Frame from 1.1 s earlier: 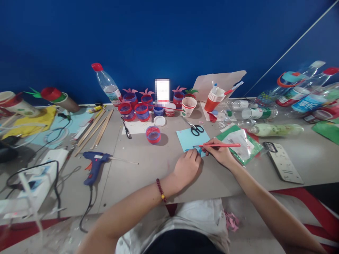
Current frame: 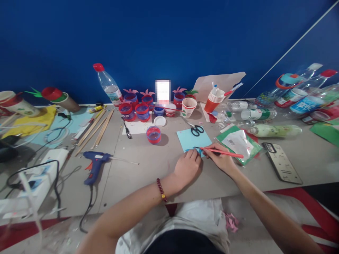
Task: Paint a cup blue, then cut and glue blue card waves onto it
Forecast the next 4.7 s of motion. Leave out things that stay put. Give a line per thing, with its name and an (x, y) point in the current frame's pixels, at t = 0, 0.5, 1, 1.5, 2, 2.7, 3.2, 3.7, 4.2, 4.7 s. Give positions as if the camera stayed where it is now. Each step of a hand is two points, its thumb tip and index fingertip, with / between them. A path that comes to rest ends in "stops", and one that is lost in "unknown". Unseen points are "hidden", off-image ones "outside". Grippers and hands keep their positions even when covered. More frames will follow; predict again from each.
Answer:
red pen: (220, 152) (221, 153) (220, 157) (223, 159) (224, 157) (225, 159) (222, 158) (220, 161) stops
right hand: (205, 150)/(205, 151) (206, 151)/(207, 152) (205, 153)/(205, 154) (207, 154)/(208, 157) (208, 153)/(209, 157) (208, 152)/(209, 154) (206, 152)/(208, 154) (205, 154)/(207, 158) stops

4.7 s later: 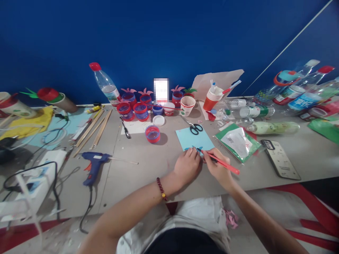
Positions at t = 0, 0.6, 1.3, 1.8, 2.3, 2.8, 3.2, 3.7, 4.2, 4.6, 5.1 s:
red pen: (219, 161) (220, 161) (224, 151) (219, 148) (218, 148) (218, 149) (220, 151) (225, 156) (226, 146) (210, 130) (201, 129)
left hand: (200, 162)/(199, 156) (200, 162)/(198, 157) (199, 161)/(198, 156) (198, 161)/(198, 157) (199, 161)/(197, 158) (199, 161)/(198, 158) (199, 161)/(198, 157) (199, 162)/(198, 157) (200, 162)/(199, 158) (200, 163)/(201, 155) (205, 169)/(200, 158)
right hand: (203, 153)/(206, 158) (205, 154)/(208, 159) (207, 147)/(210, 152) (204, 145)/(205, 147) (203, 145)/(203, 147) (203, 146)/(204, 148) (205, 149)/(206, 150) (208, 152)/(209, 154) (211, 142)/(210, 143) (195, 129)/(202, 136) (188, 137)/(198, 138)

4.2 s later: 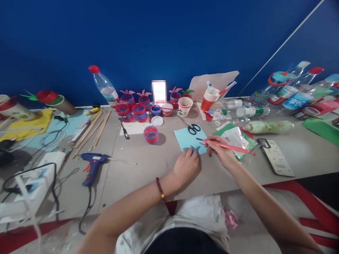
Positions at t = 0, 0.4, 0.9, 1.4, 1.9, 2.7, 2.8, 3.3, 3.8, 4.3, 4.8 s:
red pen: (223, 145) (207, 129) (198, 129) (197, 130) (195, 130) (191, 130) (191, 130) (189, 130) (188, 130) (186, 129) (184, 129)
left hand: (198, 161)/(197, 157) (198, 162)/(199, 154) (203, 168)/(198, 157) (204, 171)/(199, 155) (204, 171)/(199, 155) (204, 169)/(199, 156) stops
right hand: (208, 141)/(208, 142) (192, 129)/(200, 136) (186, 137)/(196, 137) (187, 139)/(195, 139) (189, 139)/(195, 139) (188, 140)/(193, 140) (188, 140)/(193, 140) (188, 140)/(192, 140) (187, 139)/(191, 138) (185, 138)/(189, 137) (184, 138)/(186, 138)

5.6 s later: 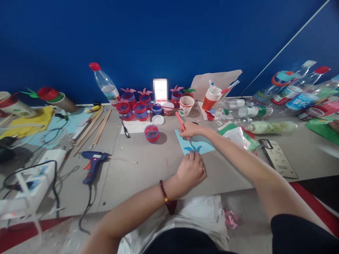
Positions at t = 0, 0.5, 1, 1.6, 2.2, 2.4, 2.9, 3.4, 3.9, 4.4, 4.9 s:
red pen: (183, 127) (183, 126) (197, 121) (198, 133) (198, 133) (198, 134) (198, 134) (200, 134) (207, 138) (197, 146) (191, 146)
light blue card sheet: (191, 141) (191, 141) (191, 141) (191, 141) (191, 141) (191, 141) (191, 141) (191, 141) (191, 141) (186, 139) (184, 139)
blue wave-shaped card cutout: (193, 150) (193, 150) (192, 150) (192, 149) (192, 149) (193, 149) (192, 149) (193, 149) (193, 149) (191, 150) (185, 149)
left hand: (203, 168)/(199, 157) (203, 168)/(200, 156) (204, 169)/(200, 161) (206, 173)/(201, 161) (206, 173)/(201, 160) (206, 172)/(200, 160) (206, 173)/(200, 160) (207, 173)/(201, 160) (207, 174)/(200, 160) (205, 174)/(201, 159) (200, 172)/(196, 158)
right hand: (183, 136)/(186, 135) (182, 135)/(185, 134) (181, 123)/(190, 129) (188, 140)/(189, 140) (189, 142)/(189, 142) (189, 142)/(189, 142) (190, 142)/(191, 141) (191, 141)/(192, 140) (195, 137)/(190, 134) (188, 145)/(183, 137) (184, 145)/(179, 136)

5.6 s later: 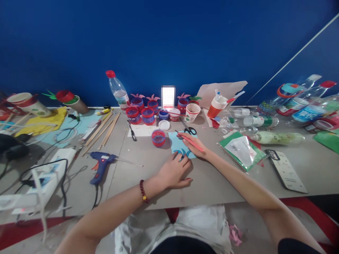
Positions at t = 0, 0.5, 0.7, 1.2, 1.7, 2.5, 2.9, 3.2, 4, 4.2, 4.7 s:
red pen: (191, 143) (192, 135) (190, 137) (189, 137) (189, 137) (189, 137) (191, 137) (194, 134) (192, 139) stops
right hand: (182, 141)/(176, 135) (175, 136)/(179, 143) (173, 139)/(182, 144) (174, 141)/(181, 145) (175, 141)/(181, 145) (176, 142)/(182, 145) (177, 141)/(183, 144) (178, 135)/(182, 142) (180, 145)/(180, 144) stops

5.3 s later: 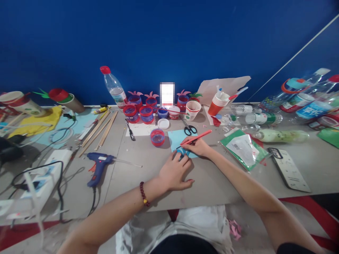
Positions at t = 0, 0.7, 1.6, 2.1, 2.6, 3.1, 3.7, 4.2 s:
red pen: (195, 139) (198, 141) (200, 151) (201, 153) (202, 151) (203, 150) (203, 151) (201, 156)
right hand: (182, 146)/(182, 145) (183, 146)/(185, 147) (184, 149)/(184, 153) (184, 150)/(183, 153) (186, 149)/(186, 152) (186, 148)/(186, 151) (186, 149)/(186, 152) (185, 151)/(185, 155)

